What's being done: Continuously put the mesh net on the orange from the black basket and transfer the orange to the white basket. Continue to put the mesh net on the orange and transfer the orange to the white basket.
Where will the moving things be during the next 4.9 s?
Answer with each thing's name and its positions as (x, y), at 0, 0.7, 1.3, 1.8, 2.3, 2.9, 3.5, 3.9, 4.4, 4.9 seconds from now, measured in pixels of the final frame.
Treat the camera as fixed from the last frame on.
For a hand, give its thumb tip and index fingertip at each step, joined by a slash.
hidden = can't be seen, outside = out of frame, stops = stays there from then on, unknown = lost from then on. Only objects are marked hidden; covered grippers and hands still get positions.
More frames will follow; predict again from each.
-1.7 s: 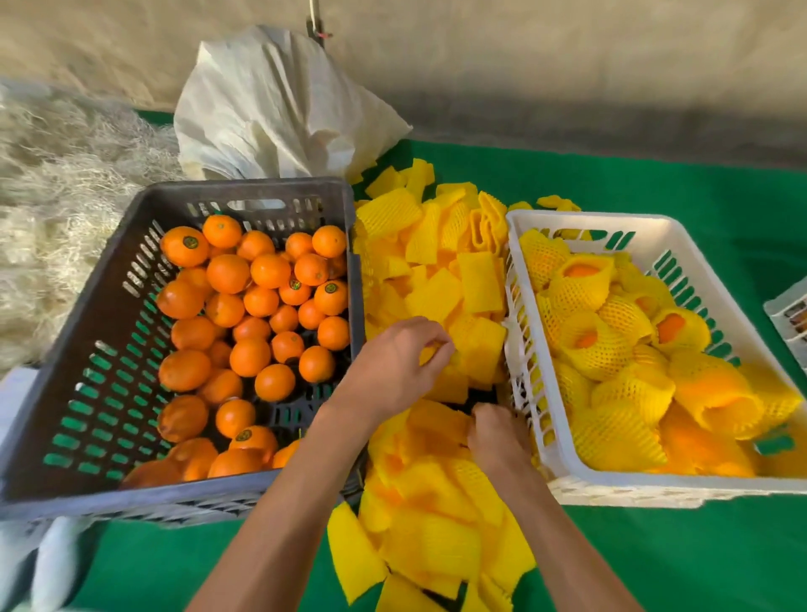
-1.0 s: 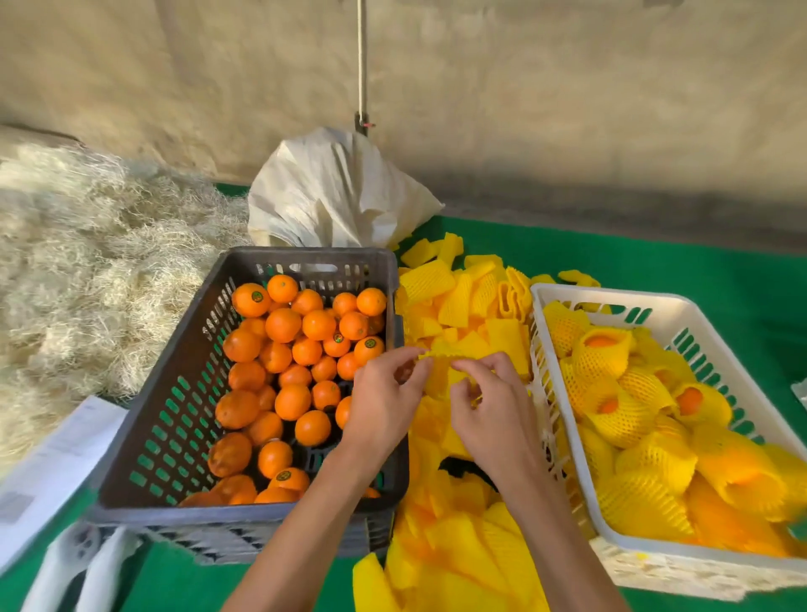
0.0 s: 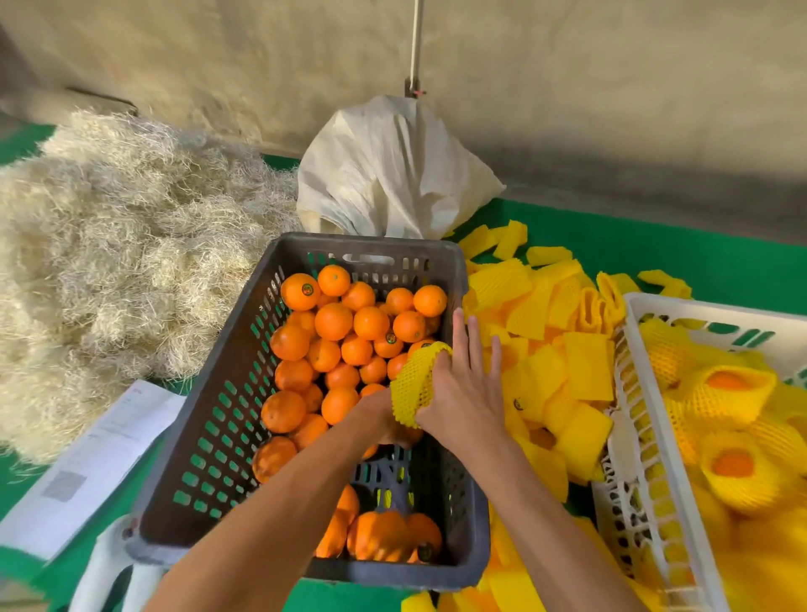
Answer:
orange: (403, 430) (401, 389) (395, 385) (544, 377) (806, 456) outside outside outside outside hidden
yellow foam net: (417, 382) (421, 390) (401, 372) (547, 376) (794, 450) (806, 425) outside outside outside hidden
yellow foam net: hidden hidden hidden hidden hidden hidden hidden (547, 459) (460, 363) (370, 375)
left hand: (413, 441)/(408, 418) (389, 371)/(416, 376) (425, 396)/(374, 379) (555, 384)/(534, 352) (794, 451)/(781, 450) (755, 402)/(779, 405) (499, 368)/(505, 361) (466, 383)/(472, 370) (445, 368)/(464, 361) (357, 363)/(353, 378)
right hand: (429, 408)/(440, 372) (410, 419)/(420, 359) (419, 415)/(414, 360) (544, 430)/(604, 348) outside outside (554, 471)/(558, 432) (539, 469)/(539, 458) (450, 393)/(465, 357) (389, 398)/(366, 377)

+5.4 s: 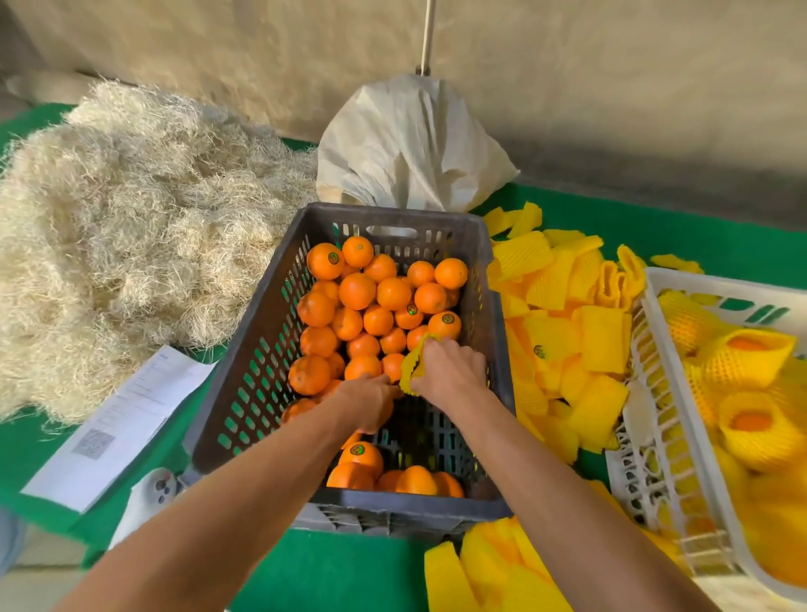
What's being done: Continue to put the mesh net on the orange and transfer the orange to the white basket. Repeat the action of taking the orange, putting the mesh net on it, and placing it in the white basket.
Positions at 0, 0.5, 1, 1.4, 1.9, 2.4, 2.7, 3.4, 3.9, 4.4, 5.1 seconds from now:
orange: (377, 409) (397, 356) (400, 341) (400, 341) (392, 328) (410, 325) (402, 324) (424, 315) (485, 264) (733, 296) outside
yellow foam net: (414, 366) (416, 372) (400, 369) (411, 345) (403, 327) (411, 314) (406, 316) (424, 303) (483, 262) (727, 293) outside
left hand: (380, 414)/(403, 392) (407, 337)/(392, 353) (403, 312)/(418, 335) (418, 331)/(378, 344) (418, 321)/(380, 313) (427, 319)/(414, 298) (415, 310)/(390, 302) (433, 317)/(425, 282) (516, 261)/(489, 249) (782, 317)/(773, 277) (531, 283)/(554, 271)
right hand: (412, 381)/(428, 355) (410, 388)/(435, 343) (391, 375)/(419, 339) (409, 364)/(423, 323) (407, 343)/(423, 291) (442, 319)/(442, 312) (427, 315)/(429, 312) (440, 298)/(455, 279) (533, 264)/(539, 255) outside (568, 352)/(577, 328)

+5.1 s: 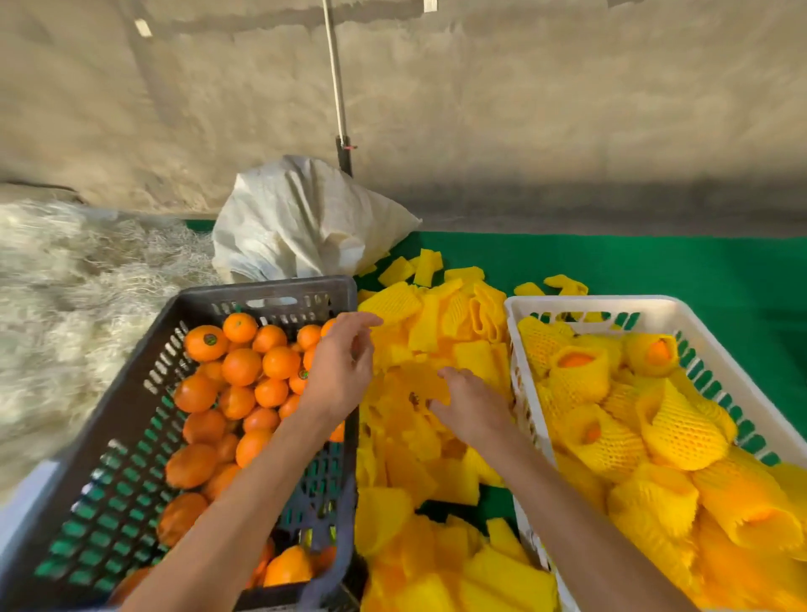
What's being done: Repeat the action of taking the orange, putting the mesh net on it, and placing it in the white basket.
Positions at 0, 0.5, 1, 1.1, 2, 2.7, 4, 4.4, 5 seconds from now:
orange: (251, 445) (251, 445) (335, 427) (335, 433) (405, 322) (435, 345) (417, 332) (417, 335) (410, 329)
yellow foam net: hidden (427, 372) (407, 370) (407, 364) (425, 351) (450, 361) (425, 332) (422, 339) (413, 327)
left hand: (366, 340)/(383, 326) (320, 373)/(323, 356) (329, 445)/(344, 401) (323, 446)/(340, 400) (421, 321)/(419, 312) (431, 331)/(442, 343) (425, 331)/(430, 332) (429, 331)/(406, 324) (394, 312)/(416, 327)
right hand: (428, 396)/(440, 370) (412, 395)/(425, 373) (411, 374)/(412, 358) (415, 364)/(409, 352) (433, 336)/(423, 331) (411, 375)/(436, 327) (418, 368)/(436, 310) (441, 330)/(427, 348) (411, 362)/(426, 308)

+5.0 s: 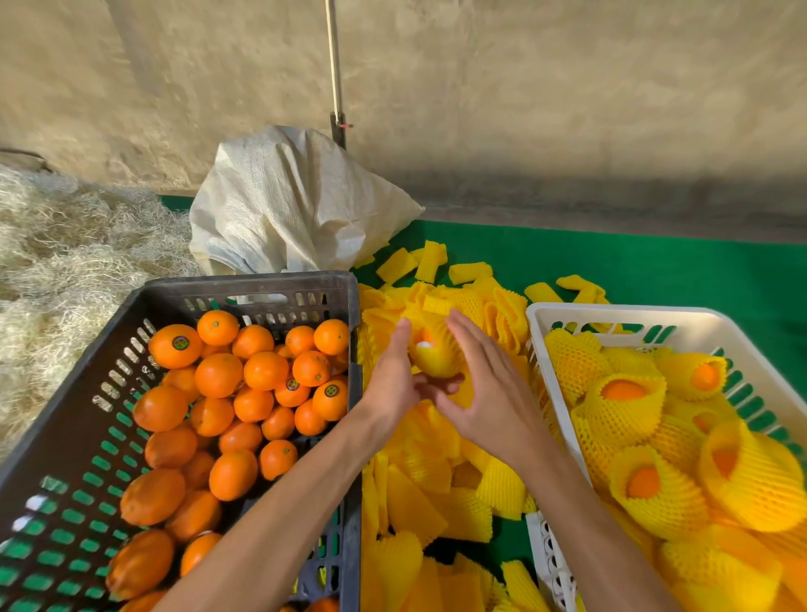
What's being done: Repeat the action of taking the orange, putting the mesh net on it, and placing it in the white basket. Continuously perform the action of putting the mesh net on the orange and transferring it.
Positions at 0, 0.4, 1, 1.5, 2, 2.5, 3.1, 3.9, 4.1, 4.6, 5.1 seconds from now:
orange: (432, 347) (584, 313) (643, 341) stops
yellow foam net: (435, 344) (585, 309) (643, 338) stops
orange: (332, 399) (332, 399) (332, 399) (332, 399) (332, 399) (332, 399) (332, 399) (328, 394) (309, 372) (429, 366) (456, 434)
yellow foam net: hidden hidden (486, 368) (456, 370) (458, 363) (460, 379) (454, 372) (448, 383) (451, 381) (436, 396) (451, 467)
left hand: (408, 321)/(431, 338) (432, 329)/(461, 343) (441, 348)/(442, 374) (456, 346)/(465, 362) (447, 351)/(456, 374) (448, 361)/(457, 377) (426, 338)/(430, 359) (344, 420)/(347, 371) (328, 406)/(335, 387) (439, 355)/(433, 355) (466, 424)/(467, 415)
right hand: (429, 385)/(449, 319) (571, 343)/(591, 304) (471, 362)/(485, 347) (466, 361)/(463, 355) (458, 371)/(459, 369) (468, 366)/(475, 380) (472, 373)/(459, 362) (456, 401)/(479, 386) (462, 407)/(483, 375) (423, 418)/(456, 336) (455, 478)/(468, 381)

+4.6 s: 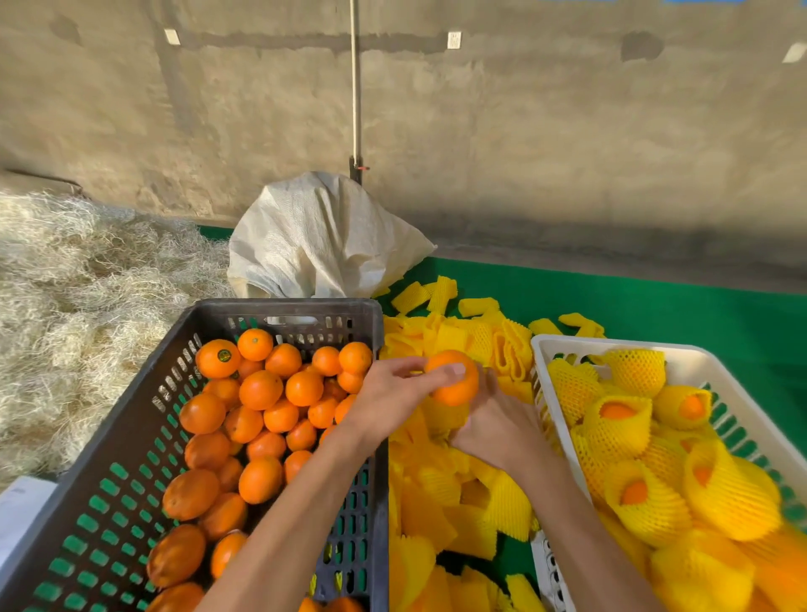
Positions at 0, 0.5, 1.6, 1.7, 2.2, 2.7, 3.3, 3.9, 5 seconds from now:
orange: (451, 377) (474, 444) (512, 422) (507, 421) (520, 417) (645, 355) hidden hidden hidden
yellow foam net: (451, 410) (465, 472) (503, 422) (491, 410) (507, 407) (632, 350) hidden hidden hidden
orange: hidden hidden hidden hidden hidden hidden hidden (316, 443) (439, 445)
yellow foam net: hidden hidden hidden hidden hidden hidden (467, 431) (442, 435) (449, 453)
left hand: (461, 368)/(454, 370) (483, 424)/(481, 423) (492, 406)/(458, 394) (469, 404)/(443, 388) (525, 410)/(532, 412) (561, 336)/(544, 337) (361, 432)/(366, 413) (331, 471)/(322, 420) (431, 437)/(446, 441)
right hand: (440, 429)/(470, 358) (470, 480)/(480, 397) (527, 455)/(511, 379) (515, 454)/(525, 370) (501, 446)/(531, 366) (616, 374)/(672, 334) (455, 452)/(465, 415) (438, 438)/(446, 439) (402, 476)/(442, 401)

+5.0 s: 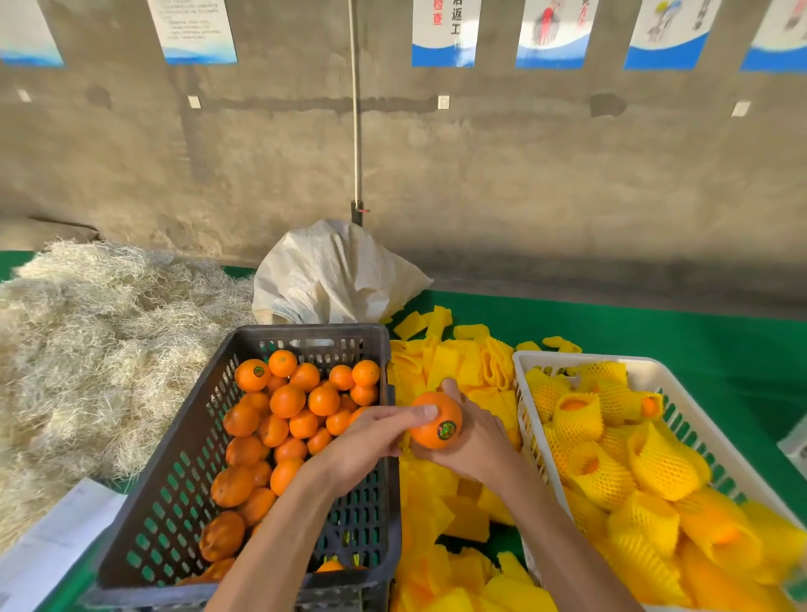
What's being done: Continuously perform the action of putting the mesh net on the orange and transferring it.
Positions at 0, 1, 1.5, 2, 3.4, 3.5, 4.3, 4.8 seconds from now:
orange: (436, 420) (448, 392) (614, 386) (628, 406) stops
yellow foam net: (444, 429) (460, 397) (614, 382) (624, 407) stops
orange: (286, 477) (286, 477) (286, 477) (286, 477) hidden hidden (291, 479) (296, 436)
yellow foam net: hidden hidden hidden (491, 428) (333, 402) (315, 407) (339, 432) (332, 434)
left hand: (429, 404)/(441, 415) (449, 394)/(426, 375) (527, 379)/(524, 380) (414, 374)/(414, 371) (315, 410)/(329, 401) (296, 411)/(312, 408) (310, 443)/(301, 453) (320, 420)/(295, 434)
right hand: (410, 444)/(438, 392) (453, 436)/(466, 371) (595, 413)/(623, 378) (475, 433)/(482, 414) (321, 400)/(324, 375) (318, 405)/(322, 377) (335, 453)/(346, 422) (333, 454)/(347, 412)

